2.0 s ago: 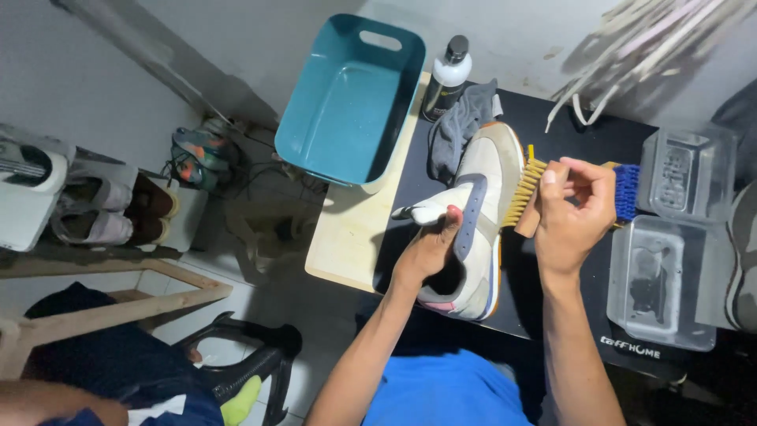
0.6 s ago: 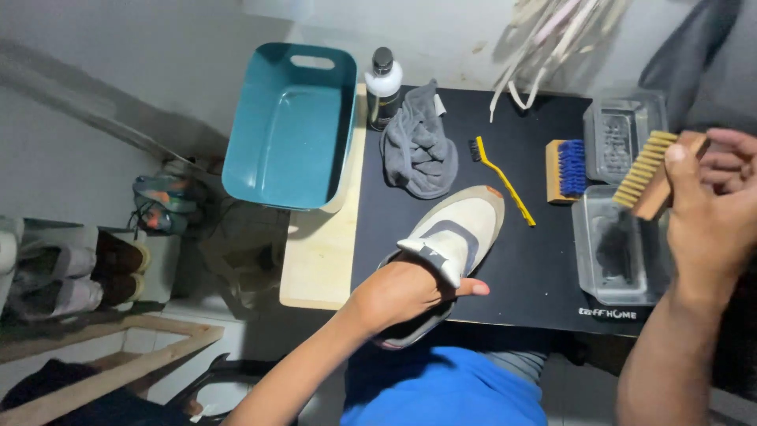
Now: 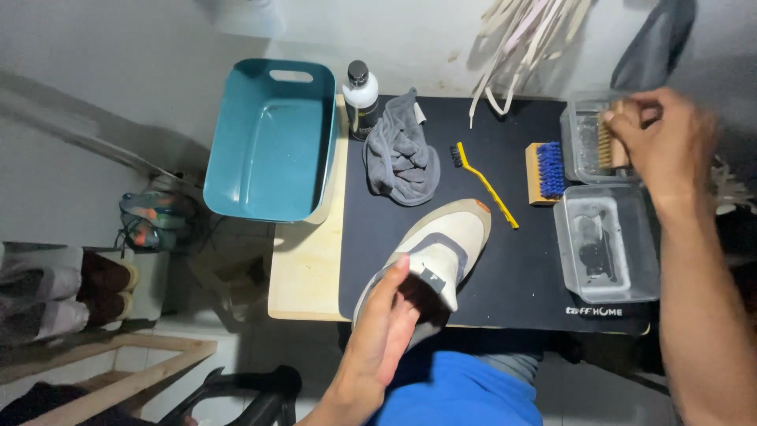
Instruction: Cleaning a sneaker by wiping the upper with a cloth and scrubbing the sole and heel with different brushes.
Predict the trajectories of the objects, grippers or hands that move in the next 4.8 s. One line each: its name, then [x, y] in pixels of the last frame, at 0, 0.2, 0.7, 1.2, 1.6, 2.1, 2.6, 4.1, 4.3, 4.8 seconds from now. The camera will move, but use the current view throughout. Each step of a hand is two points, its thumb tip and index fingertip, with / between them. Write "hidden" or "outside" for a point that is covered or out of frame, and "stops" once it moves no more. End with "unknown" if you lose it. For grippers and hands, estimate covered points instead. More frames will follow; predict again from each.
white and grey sneaker with navy trim and pink heel: [431, 263] [428, 268] [428, 262] [422, 263] [421, 256] [417, 256] [423, 260] [425, 282] [418, 285] [420, 286]
wooden brush with yellow bristles: [613, 142] [606, 149] [517, 201] [471, 227] [440, 290] [444, 282] [474, 253] [510, 239] [448, 256] [485, 224]
left hand: [403, 257]/[426, 246] [419, 284]/[420, 265] [408, 268]/[409, 259] [404, 256]/[423, 242] [399, 249]/[432, 243] [396, 244]/[431, 232] [380, 242]/[420, 226] [409, 301]/[423, 265] [419, 300]/[427, 264] [415, 301]/[424, 270]
right hand: [607, 115]/[630, 103] [596, 124]/[621, 112] [514, 175]/[518, 161] [467, 205]/[476, 194] [429, 280]/[434, 264] [442, 264]/[439, 251] [487, 228]/[489, 223] [511, 224]/[524, 197] [438, 266]/[448, 229] [472, 227]/[474, 199]

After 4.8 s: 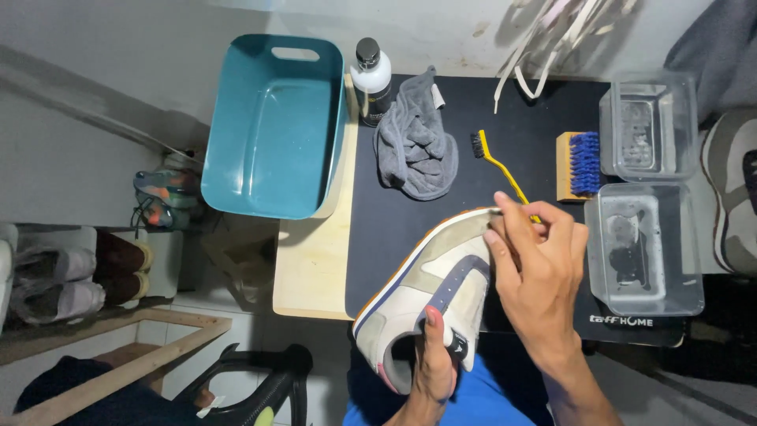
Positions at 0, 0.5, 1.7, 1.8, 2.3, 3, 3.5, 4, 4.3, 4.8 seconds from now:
white and grey sneaker with navy trim and pink heel: [433, 290] [434, 291] [424, 270] [430, 264] [428, 253] [417, 230] [417, 236] [416, 236] [411, 237] [416, 242]
wooden brush with yellow bristles: [509, 227] [528, 213] [454, 244] [491, 232] [512, 191] [504, 215] [514, 192] [480, 231] [441, 239] [475, 211]
left hand: [427, 308]/[438, 271] [448, 314]/[453, 287] [397, 263]/[442, 236] [386, 242]/[442, 225] [366, 207]/[426, 211] [320, 202]/[387, 215] [317, 229]/[390, 217] [335, 228]/[397, 210] [361, 218]/[420, 197] [361, 227]/[412, 206]
right hand: [494, 230]/[498, 199] [517, 207]/[523, 173] [454, 256]/[444, 234] [485, 236]/[488, 212] [502, 179]/[510, 161] [513, 189]/[534, 182] [525, 159]/[536, 152] [481, 205]/[491, 196] [420, 232]/[437, 218] [464, 182]/[482, 172]

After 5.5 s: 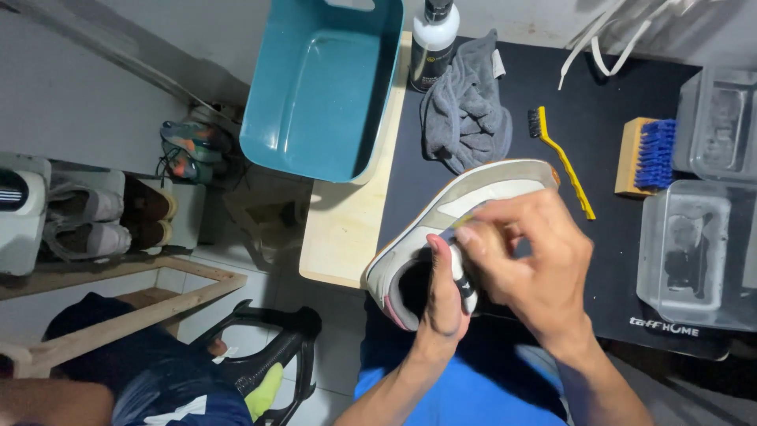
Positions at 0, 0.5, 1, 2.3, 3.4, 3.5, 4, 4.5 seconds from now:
white and grey sneaker with navy trim and pink heel: [447, 231] [454, 245] [454, 242] [460, 260] [454, 246] [444, 254] [460, 255] [459, 257]
wooden brush with yellow bristles: [483, 237] [534, 210] [517, 223] [569, 196] [453, 288] [518, 281] outside [753, 115]
left hand: [428, 237]/[482, 219] [410, 268]/[448, 222] [446, 267]/[441, 227] [480, 294]/[476, 293] [464, 291]/[461, 277] [459, 288]/[461, 261] [461, 289]/[460, 248] [469, 291]/[454, 239]
right hand: [470, 220]/[487, 210] [520, 174]/[540, 168] [488, 205]/[503, 195] [550, 183]/[562, 167] [451, 302]/[427, 281] [532, 273]/[506, 239] outside [745, 108]/outside

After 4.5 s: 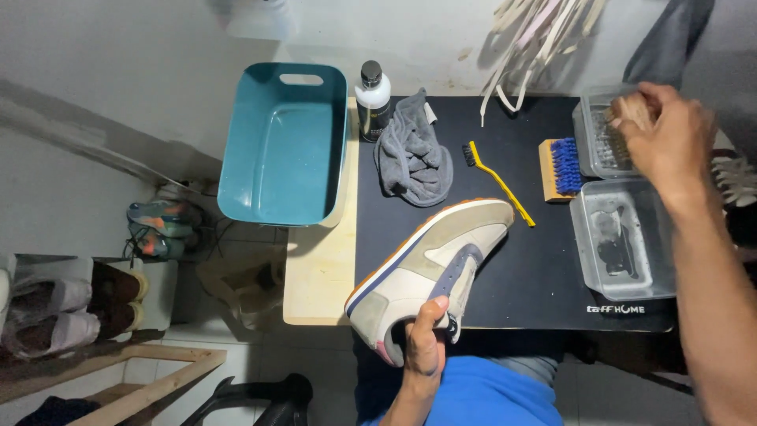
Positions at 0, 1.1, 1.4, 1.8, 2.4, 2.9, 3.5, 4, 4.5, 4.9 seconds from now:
white and grey sneaker with navy trim and pink heel: [428, 272] [463, 260] [473, 278] [447, 256] [458, 273] [460, 271] [460, 247] [461, 227] [461, 227] [464, 233]
wooden brush with yellow bristles: [627, 128] [499, 279] [439, 216] [454, 263] [532, 285] [515, 277] [520, 286] [501, 223] [507, 291] [485, 182]
left hand: [440, 299]/[422, 259] [438, 203]/[464, 240] [423, 222]/[445, 220] [419, 226]/[445, 227] [440, 233]/[417, 275] [404, 233]/[426, 190] [419, 182]/[447, 156] [422, 157]/[449, 138] stops
right hand: [620, 124]/[641, 89] [494, 291]/[487, 257] [433, 221]/[436, 193] [440, 262]/[454, 235] [527, 270]/[528, 239] [511, 260]/[518, 232] [516, 269]/[523, 240] [498, 202]/[514, 185] [504, 270]/[525, 259] [483, 147]/[493, 137]

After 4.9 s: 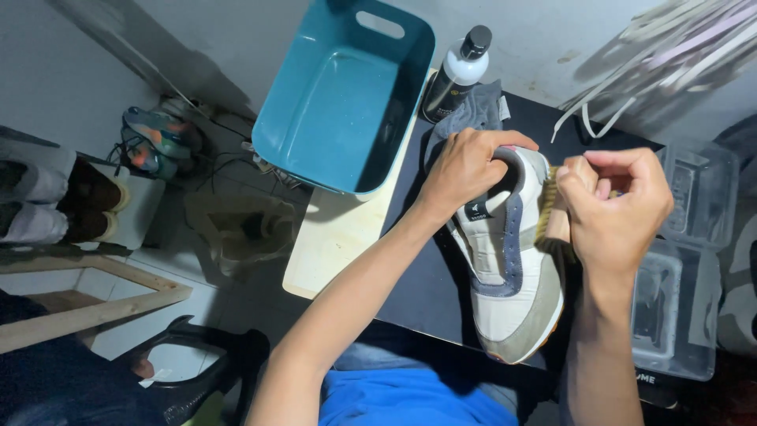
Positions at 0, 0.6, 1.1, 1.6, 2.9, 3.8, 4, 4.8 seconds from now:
white and grey sneaker with navy trim and pink heel: [513, 254] [514, 244] [511, 255] [510, 256] [506, 247] [505, 248] [494, 256] [491, 259]
wooden brush with yellow bristles: [561, 208] [541, 338] [541, 161] [541, 168] [560, 167] [555, 191] [534, 238] [505, 293]
left hand: [497, 160]/[535, 150] [491, 157]/[530, 144] [491, 158]/[524, 135] [491, 157]/[528, 136] [487, 156]/[530, 144] [498, 156]/[533, 148] [491, 162]/[532, 155] [487, 168]/[529, 156]
right hand: [573, 169]/[590, 161] [534, 311]/[548, 295] [556, 130]/[568, 123] [553, 133]/[574, 129] [570, 131]/[581, 131] [561, 156]/[576, 149] [531, 203]/[549, 198] [489, 262]/[504, 252]

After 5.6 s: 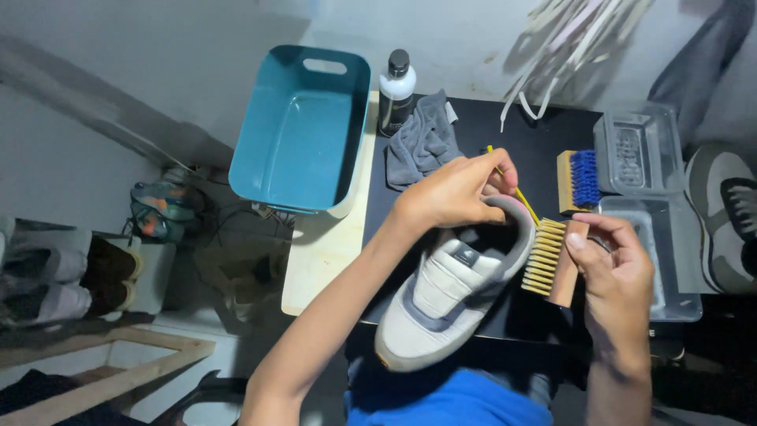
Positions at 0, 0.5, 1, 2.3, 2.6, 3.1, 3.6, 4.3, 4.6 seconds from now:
white and grey sneaker with navy trim and pink heel: [452, 286] [486, 281] [481, 247] [498, 221] [487, 236] [465, 261] [453, 256] [462, 244] [458, 245]
wooden brush with yellow bristles: [555, 260] [603, 262] [674, 159] [659, 173] [590, 281] [581, 281] [576, 258] [565, 275] [558, 251]
left hand: [497, 213]/[504, 187] [568, 302]/[522, 260] [497, 279]/[526, 289] [551, 254]/[532, 245] [562, 293]/[524, 254] [521, 300]/[514, 282] [536, 292]/[528, 310] [520, 267]/[527, 272] [534, 269]/[534, 264]
right hand: [573, 232]/[579, 217] [631, 246]/[643, 227] [678, 136]/[716, 129] [681, 151]/[702, 137] [614, 266]/[621, 239] [607, 265]/[608, 239] [573, 260]/[580, 234] [582, 297]/[592, 279] [567, 279]/[579, 250]

